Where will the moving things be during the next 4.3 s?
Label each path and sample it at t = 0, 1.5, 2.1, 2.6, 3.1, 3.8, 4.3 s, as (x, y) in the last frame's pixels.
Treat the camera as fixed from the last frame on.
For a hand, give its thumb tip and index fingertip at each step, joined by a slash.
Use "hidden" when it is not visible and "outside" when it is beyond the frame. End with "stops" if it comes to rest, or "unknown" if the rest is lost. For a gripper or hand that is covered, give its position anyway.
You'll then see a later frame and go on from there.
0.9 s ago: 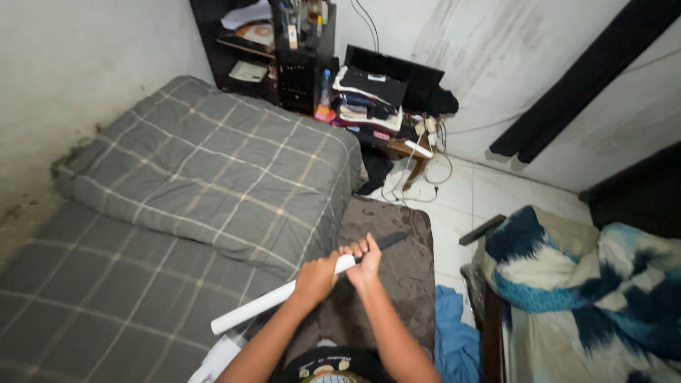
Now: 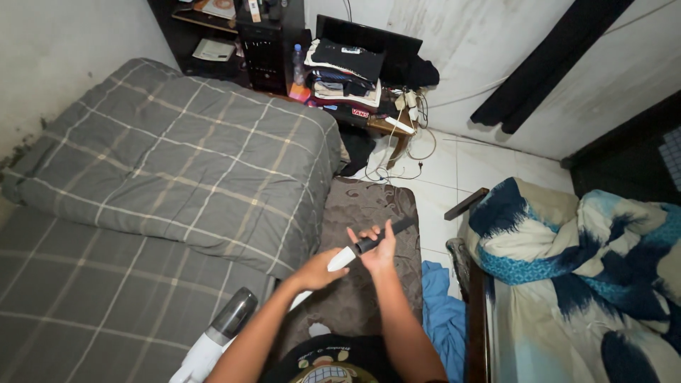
white extension tube: (317, 281) (333, 263) (264, 262) (239, 266) (233, 268) (243, 275) (243, 275)
black crevice nozzle: (383, 235) (349, 242) (261, 244) (222, 259) (251, 242) (325, 256) (365, 206)
white handheld vacuum cleaner: (213, 340) (213, 340) (213, 340) (213, 339) (220, 343) (252, 323) (300, 287)
left hand: (347, 271)/(347, 254) (310, 261)/(304, 255) (254, 283)/(244, 277) (217, 334)/(192, 325) (226, 340)/(204, 322) (259, 330)/(233, 309) (317, 282)/(297, 264)
right hand: (390, 220)/(379, 234) (329, 263)/(337, 263) (262, 268)/(270, 257) (236, 270)/(236, 260) (237, 256)/(246, 265) (318, 258)/(305, 261) (367, 197)/(355, 203)

